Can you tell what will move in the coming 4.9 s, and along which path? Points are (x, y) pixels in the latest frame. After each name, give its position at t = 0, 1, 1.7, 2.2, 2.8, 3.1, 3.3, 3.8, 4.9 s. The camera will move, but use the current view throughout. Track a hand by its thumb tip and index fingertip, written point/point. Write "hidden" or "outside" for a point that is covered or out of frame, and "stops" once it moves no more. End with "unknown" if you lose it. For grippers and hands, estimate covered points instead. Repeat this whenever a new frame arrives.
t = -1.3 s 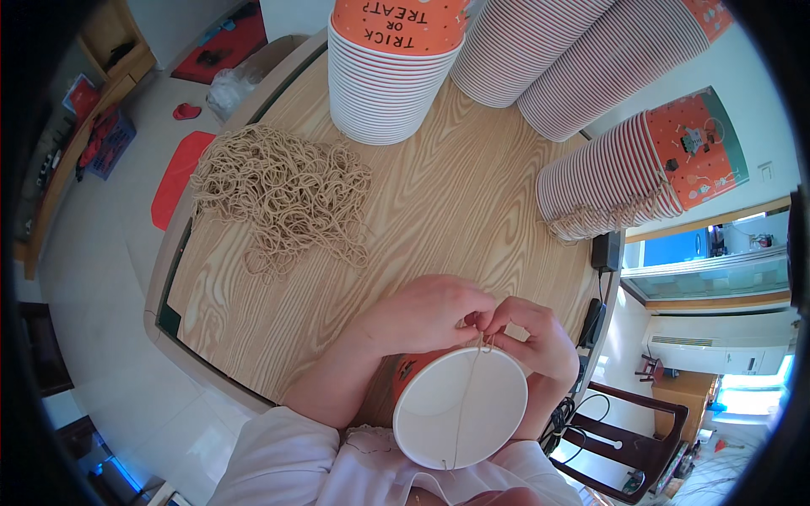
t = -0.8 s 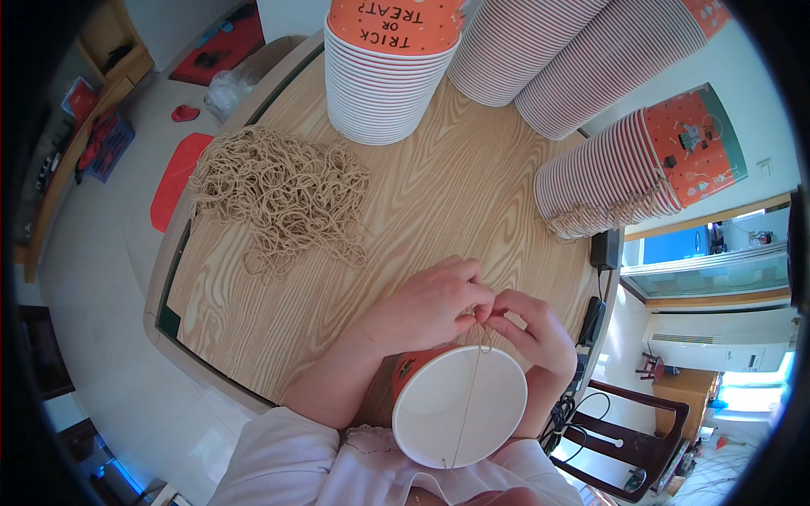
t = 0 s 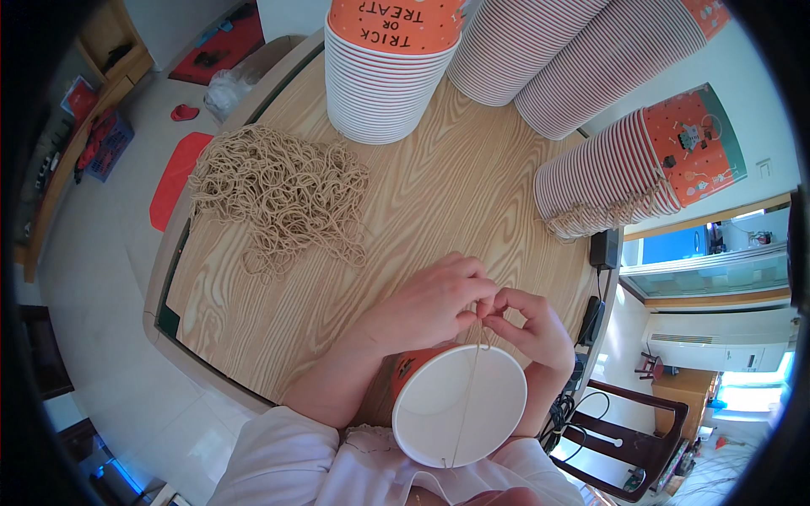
piece of jute twine: (472, 374) (470, 373) (469, 373) (461, 374) (452, 378) (452, 378) (456, 380) (472, 380) (443, 385)
left hand: (474, 321)/(478, 313) (467, 316)/(468, 310) (466, 312)/(467, 305) (466, 322)/(468, 309) (470, 332)/(459, 327) (464, 335)/(458, 329) (462, 337)/(462, 332) (468, 322)/(469, 315) (468, 345)/(472, 337)
right hand: (488, 323)/(485, 315) (485, 325)/(485, 317) (475, 319)/(476, 314) (486, 329)/(488, 324) (494, 333)/(494, 322) (489, 339)/(488, 326) (490, 344)/(487, 333) (491, 341)/(489, 332) (493, 356)/(483, 351)

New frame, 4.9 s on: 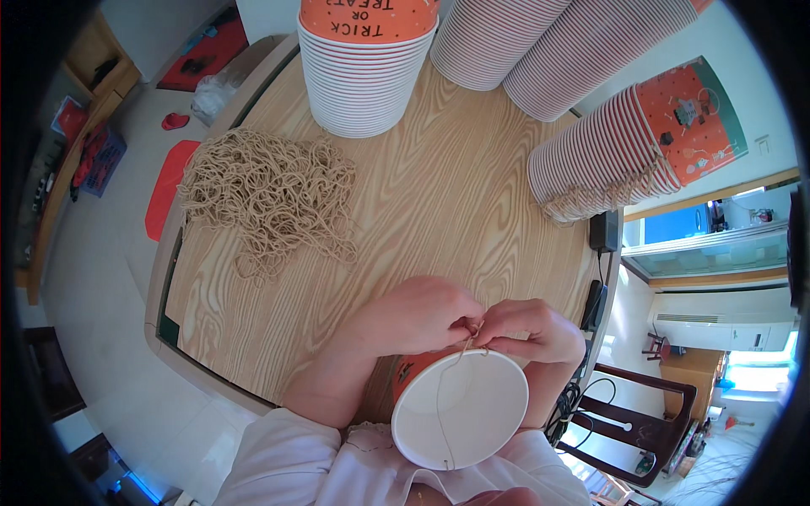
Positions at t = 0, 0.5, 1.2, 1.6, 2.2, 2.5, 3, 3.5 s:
orange Halloween paper bucket: (458, 407) (459, 407) (459, 404) (458, 407) (459, 408) (461, 413) (462, 403) (433, 374)
piece of jute twine: (440, 379) (445, 381) (450, 380) (453, 380) (452, 381) (461, 391) (478, 415) (504, 391)
left hand: (465, 338)/(469, 330) (466, 349)/(455, 343) (463, 327)/(460, 321) (460, 324)/(455, 320) (461, 320)/(464, 307) (484, 323)/(486, 309) (441, 343)/(439, 312) (371, 367)/(376, 329)
right hand: (490, 348)/(480, 344) (497, 344)/(489, 334) (485, 343)/(474, 336) (490, 346)/(478, 341) (498, 337)/(488, 325) (515, 382)/(509, 363) (477, 415)/(480, 408) (532, 368)/(537, 351)

